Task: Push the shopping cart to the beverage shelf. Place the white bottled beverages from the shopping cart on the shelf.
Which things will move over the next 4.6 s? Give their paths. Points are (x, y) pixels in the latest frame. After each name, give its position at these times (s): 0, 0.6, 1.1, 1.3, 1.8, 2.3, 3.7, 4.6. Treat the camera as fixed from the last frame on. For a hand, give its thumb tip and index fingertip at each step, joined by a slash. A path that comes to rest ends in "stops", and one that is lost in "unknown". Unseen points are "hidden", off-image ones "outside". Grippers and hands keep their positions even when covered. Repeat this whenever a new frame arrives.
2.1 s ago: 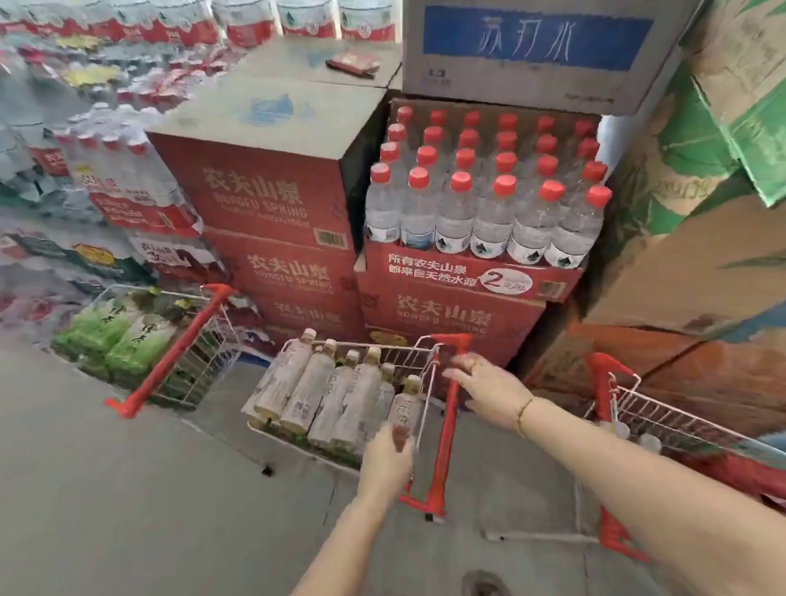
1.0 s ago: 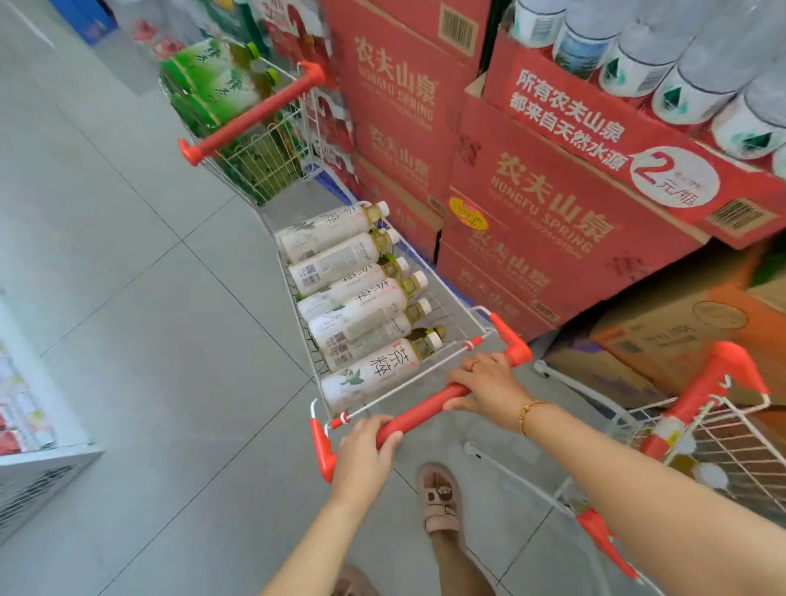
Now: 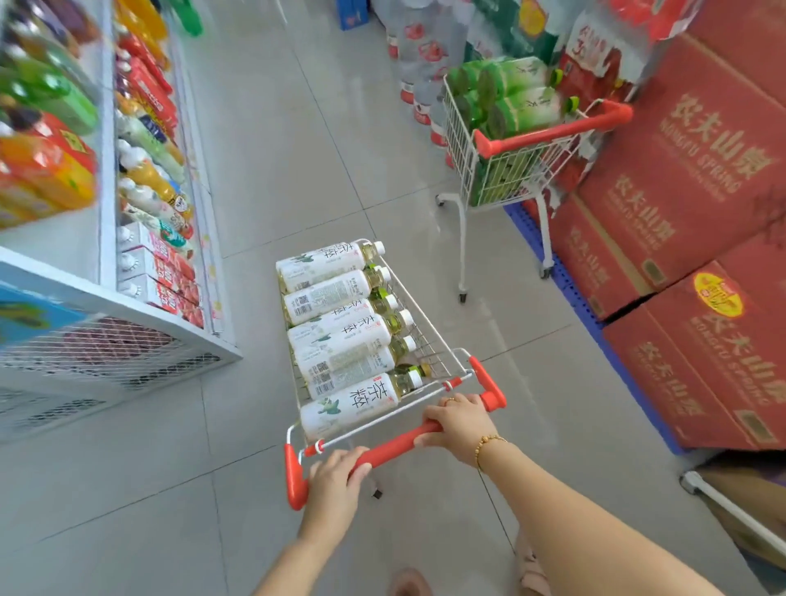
small shopping cart with red handle: (371, 356) (271, 184) (228, 77) (211, 44) outside outside outside outside
white-label tea bottle: (350, 344) (264, 192) (228, 102) (217, 74) (196, 12) outside outside outside
white-label tea bottle: (359, 403) (269, 232) (234, 133) (220, 102) (200, 36) outside outside outside
white-label tea bottle: (338, 322) (253, 179) (219, 92) (208, 65) (189, 6) outside outside outside
white-label tea bottle: (356, 371) (267, 206) (229, 107) (215, 77) (194, 11) outside outside outside
white-label tea bottle: (333, 294) (247, 152) (210, 64) (197, 36) outside outside outside outside
white-label tea bottle: (327, 263) (242, 130) (205, 45) (191, 19) outside outside outside outside
left hand: (370, 460)/(368, 453) (272, 270)/(272, 266) (245, 160)/(238, 164) (229, 122)/(224, 129) (208, 50)/(205, 65) (184, 3)/(182, 17) outside outside
right hand: (412, 439)/(431, 429) (307, 247)/(325, 247) (264, 140)/(287, 144) (252, 111)/(271, 109) (227, 41)/(244, 43) outside outside outside

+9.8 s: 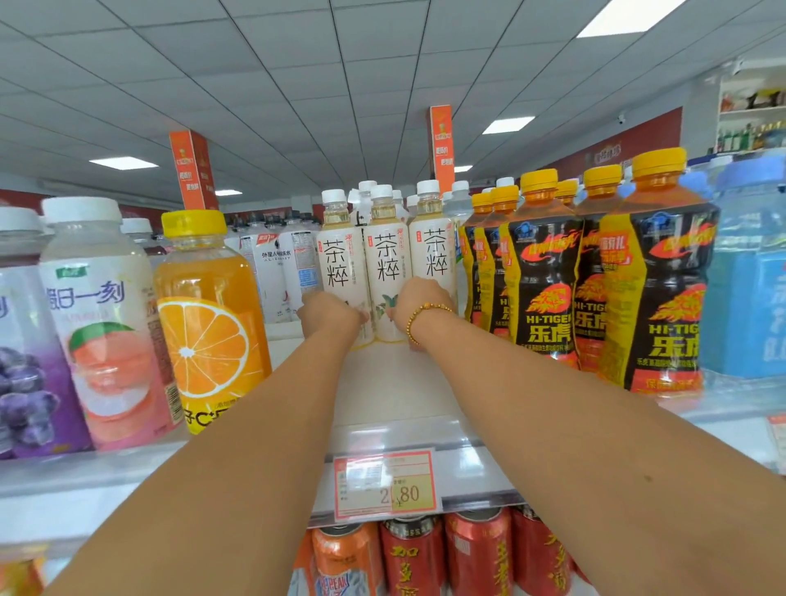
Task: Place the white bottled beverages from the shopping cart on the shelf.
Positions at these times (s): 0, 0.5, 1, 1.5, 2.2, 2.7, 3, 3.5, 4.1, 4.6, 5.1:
white-label tea bottle: outside outside outside outside outside outside outside outside (457, 227) (349, 266) (351, 289)
white-label tea bottle: outside outside outside outside outside outside outside hidden outside (429, 284) (418, 280)
left hand: (366, 313)/(316, 305) (448, 295)/(444, 344) outside outside outside outside outside outside (535, 359)/(387, 292) (401, 327)/(315, 288) (399, 329)/(323, 306)
right hand: (396, 307)/(405, 306) (505, 299)/(572, 349) unknown

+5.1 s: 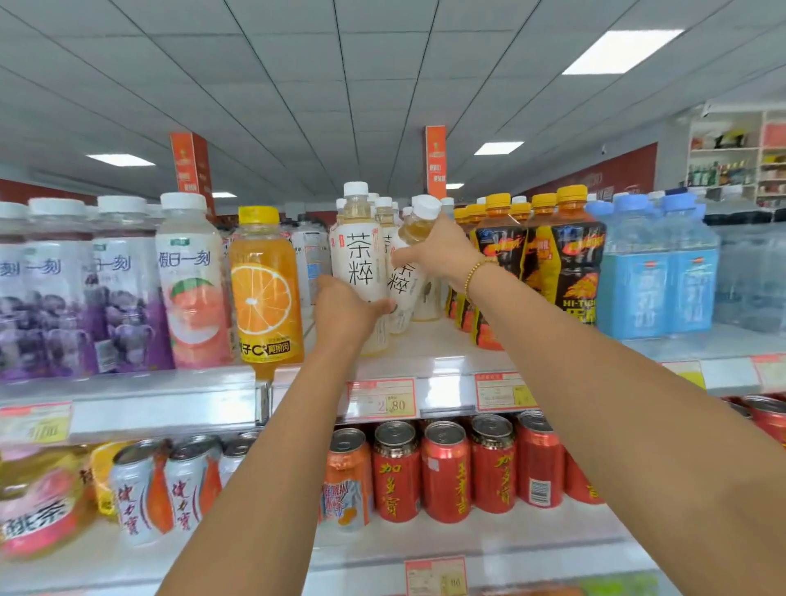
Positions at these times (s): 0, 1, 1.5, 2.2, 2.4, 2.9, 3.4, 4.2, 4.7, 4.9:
white-label tea bottle: (361, 270) (380, 267) (387, 264) stops
white-label tea bottle: (409, 267) (421, 266) (425, 262) (431, 263) stops
left hand: (394, 302)/(338, 284) (398, 308)/(371, 306) (402, 300)/(373, 304) (596, 405)/(564, 418) outside outside outside outside outside outside
right hand: (389, 264)/(406, 236) (415, 293)/(433, 284) (426, 294)/(440, 278) (620, 423)/(631, 427) outside outside outside outside outside outside

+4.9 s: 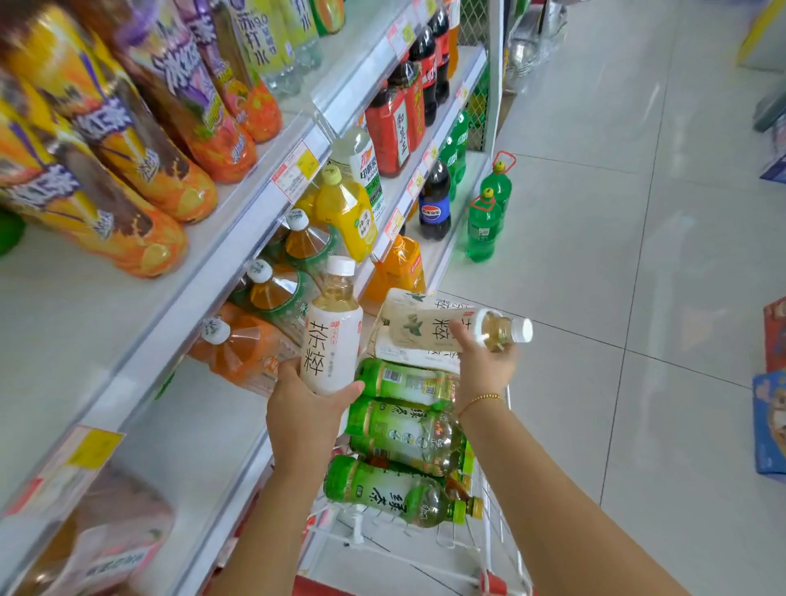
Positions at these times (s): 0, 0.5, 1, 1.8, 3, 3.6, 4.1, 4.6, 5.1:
white-label tea bottle: (448, 327) (376, 370) hidden hidden hidden hidden hidden hidden hidden
left hand: (362, 379)/(312, 359) (95, 583)/outside unknown
right hand: (449, 318)/(483, 322) (356, 411)/(419, 235) unknown

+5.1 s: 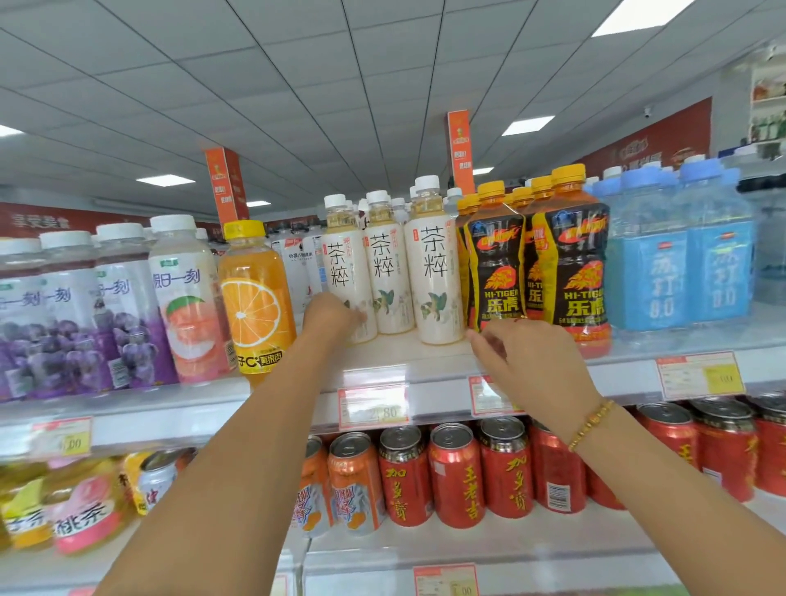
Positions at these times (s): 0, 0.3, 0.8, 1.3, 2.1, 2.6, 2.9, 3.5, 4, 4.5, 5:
left hand: (366, 313)/(343, 311) (367, 312)/(345, 311) (380, 289)/(371, 301) outside outside outside outside outside outside outside outside
right hand: (468, 331)/(493, 354) (469, 338)/(495, 360) (475, 334)/(481, 344) outside outside outside outside outside outside outside outside

